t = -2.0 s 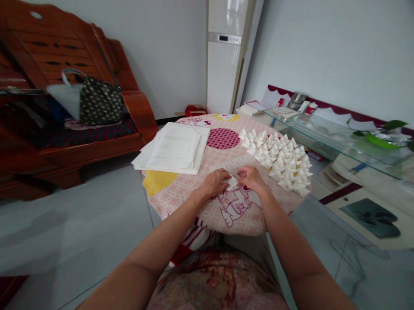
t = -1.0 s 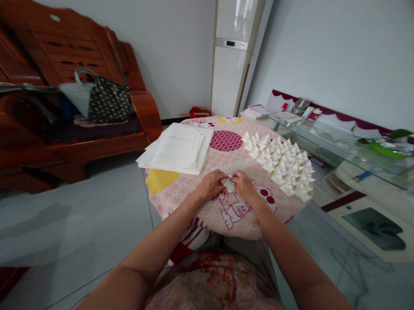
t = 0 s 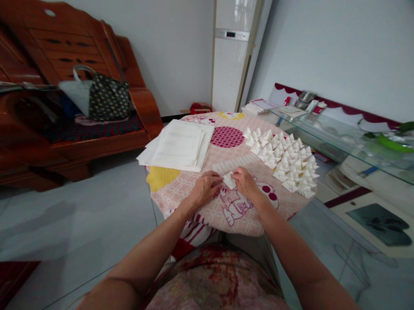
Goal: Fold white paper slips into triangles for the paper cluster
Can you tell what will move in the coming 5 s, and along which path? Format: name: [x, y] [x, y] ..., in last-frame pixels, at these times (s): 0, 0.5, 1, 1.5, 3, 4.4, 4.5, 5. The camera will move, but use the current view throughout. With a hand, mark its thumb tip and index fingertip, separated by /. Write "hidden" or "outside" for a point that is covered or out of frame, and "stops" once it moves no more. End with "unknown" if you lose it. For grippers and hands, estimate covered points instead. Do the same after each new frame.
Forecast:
small folded white paper slip: [229, 180] [229, 180] [228, 179] [232, 180] [238, 176] [235, 168] [238, 167] [237, 171]
left hand: [220, 185]/[225, 182] [218, 178]/[224, 178] [216, 176]/[221, 176] [229, 173]/[227, 175] [235, 171]/[229, 176] [230, 159]/[231, 161] [232, 166]/[235, 165] [232, 174]/[235, 173]
right hand: [235, 179]/[231, 184] [236, 179]/[232, 184] [236, 179]/[231, 184] [238, 175]/[233, 175] [241, 168]/[242, 174] [235, 172]/[239, 177] [234, 170]/[238, 174] [237, 172]/[241, 174]

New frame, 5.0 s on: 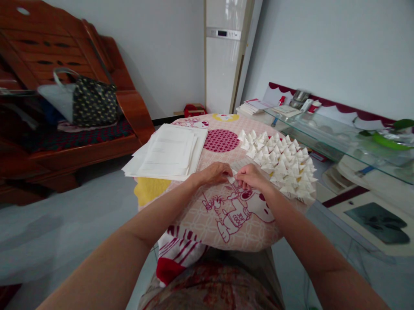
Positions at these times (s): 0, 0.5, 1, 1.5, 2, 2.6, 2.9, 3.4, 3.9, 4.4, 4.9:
left hand: [227, 181]/[231, 180] [229, 179]/[231, 182] [226, 172]/[225, 177] [229, 176]/[228, 177] [228, 174]/[226, 177] [220, 174]/[219, 177] [225, 172]/[222, 174] [226, 173]/[222, 174] [225, 173]/[221, 175] [224, 173]/[223, 172] [226, 173]/[232, 175]

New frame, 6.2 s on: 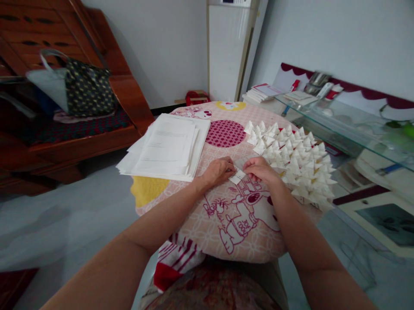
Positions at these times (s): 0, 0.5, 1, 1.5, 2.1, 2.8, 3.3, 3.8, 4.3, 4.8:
small folded white paper slip: [237, 176] [236, 178] [234, 176] [236, 175] [236, 167] [239, 165] [232, 170] [235, 179] [235, 174] [234, 174]
left hand: [234, 173]/[235, 175] [233, 170]/[235, 170] [222, 173]/[235, 171] [233, 169]/[237, 164] [231, 164]/[230, 163] [232, 168]/[230, 166] [228, 171]/[231, 171] [225, 180]/[230, 178] [230, 175]/[229, 178] [230, 171]/[226, 175]
right hand: [244, 172]/[243, 171] [239, 173]/[239, 173] [238, 174]/[239, 173] [241, 174]/[239, 172] [242, 159]/[244, 166] [238, 165]/[237, 166] [236, 173]/[235, 176] [234, 183]/[233, 182] [238, 178]/[240, 182] [242, 175]/[244, 179]

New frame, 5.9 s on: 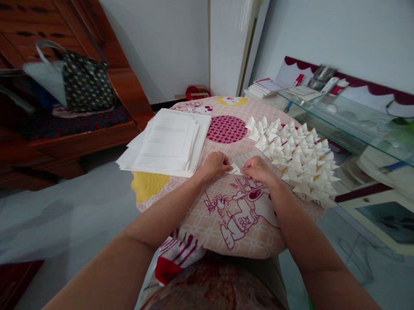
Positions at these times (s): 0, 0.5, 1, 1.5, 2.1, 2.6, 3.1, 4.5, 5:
small folded white paper slip: [235, 171] [236, 171] [234, 169] [236, 170] [232, 170] [232, 168] [231, 170] [236, 150] [233, 154]
left hand: [229, 168]/[227, 170] [230, 168]/[227, 169] [229, 168]/[228, 168] [230, 168]/[228, 169] [229, 168]/[228, 167] [229, 170]/[229, 165] [222, 172]/[229, 167] [229, 154]/[230, 150] [227, 155]/[229, 152]
right hand: [243, 172]/[245, 175] [247, 175]/[250, 177] [236, 171]/[241, 171] [245, 174]/[242, 172] [235, 169]/[232, 168] [236, 169]/[232, 168] [234, 169]/[232, 167] [243, 145]/[245, 153] [237, 151]/[235, 155]

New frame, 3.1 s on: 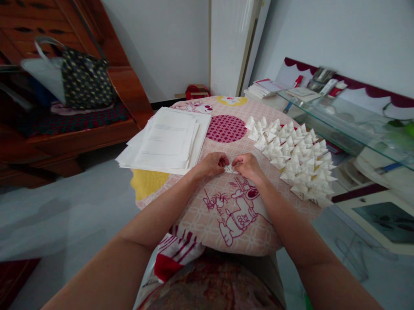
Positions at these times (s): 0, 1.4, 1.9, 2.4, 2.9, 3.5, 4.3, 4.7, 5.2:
small folded white paper slip: [230, 169] [235, 149] [232, 153] [230, 149] [232, 151] [232, 150] [231, 151] [234, 153] [235, 154]
left hand: [221, 170]/[228, 166] [228, 153]/[229, 150] [226, 154]/[228, 151] [227, 150]/[227, 143] [230, 151]/[231, 147] [231, 152]/[232, 150] [230, 151]/[230, 149] [232, 153]/[231, 150] [234, 145]/[233, 154]
right hand: [233, 168]/[231, 167] [243, 144]/[244, 153] [236, 150]/[234, 155] [233, 152]/[229, 145] [233, 152]/[232, 145] [232, 150]/[231, 141] [231, 152]/[230, 140] [234, 154]/[231, 144] [235, 156]/[229, 155]

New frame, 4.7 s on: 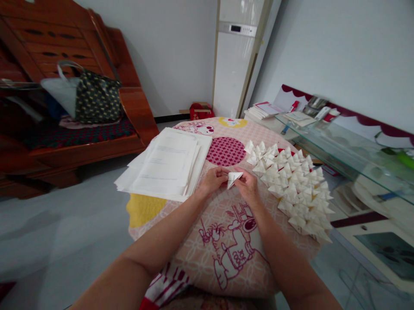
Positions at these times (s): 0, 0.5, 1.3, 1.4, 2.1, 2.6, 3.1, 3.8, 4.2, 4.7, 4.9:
small folded white paper slip: [234, 178] [234, 179] [230, 181] [230, 181] [230, 186] [232, 182] [231, 179] stops
left hand: [231, 178]/[230, 175] [233, 171]/[232, 179] [232, 175]/[230, 178] [232, 177]/[230, 179] [229, 180]/[228, 184] [235, 180]/[232, 183] [232, 179]/[227, 184] [233, 174]/[224, 182] [236, 176]/[228, 182] [231, 171]/[222, 184] [231, 169]/[224, 183]
right hand: [233, 179]/[231, 169] [234, 181]/[228, 179] [237, 180]/[232, 179] [236, 180]/[232, 179] [231, 180]/[232, 187] [234, 178]/[235, 186] [229, 182]/[231, 188] [227, 182]/[231, 189] [223, 185]/[228, 193] [226, 183]/[229, 191] [226, 182]/[229, 190]

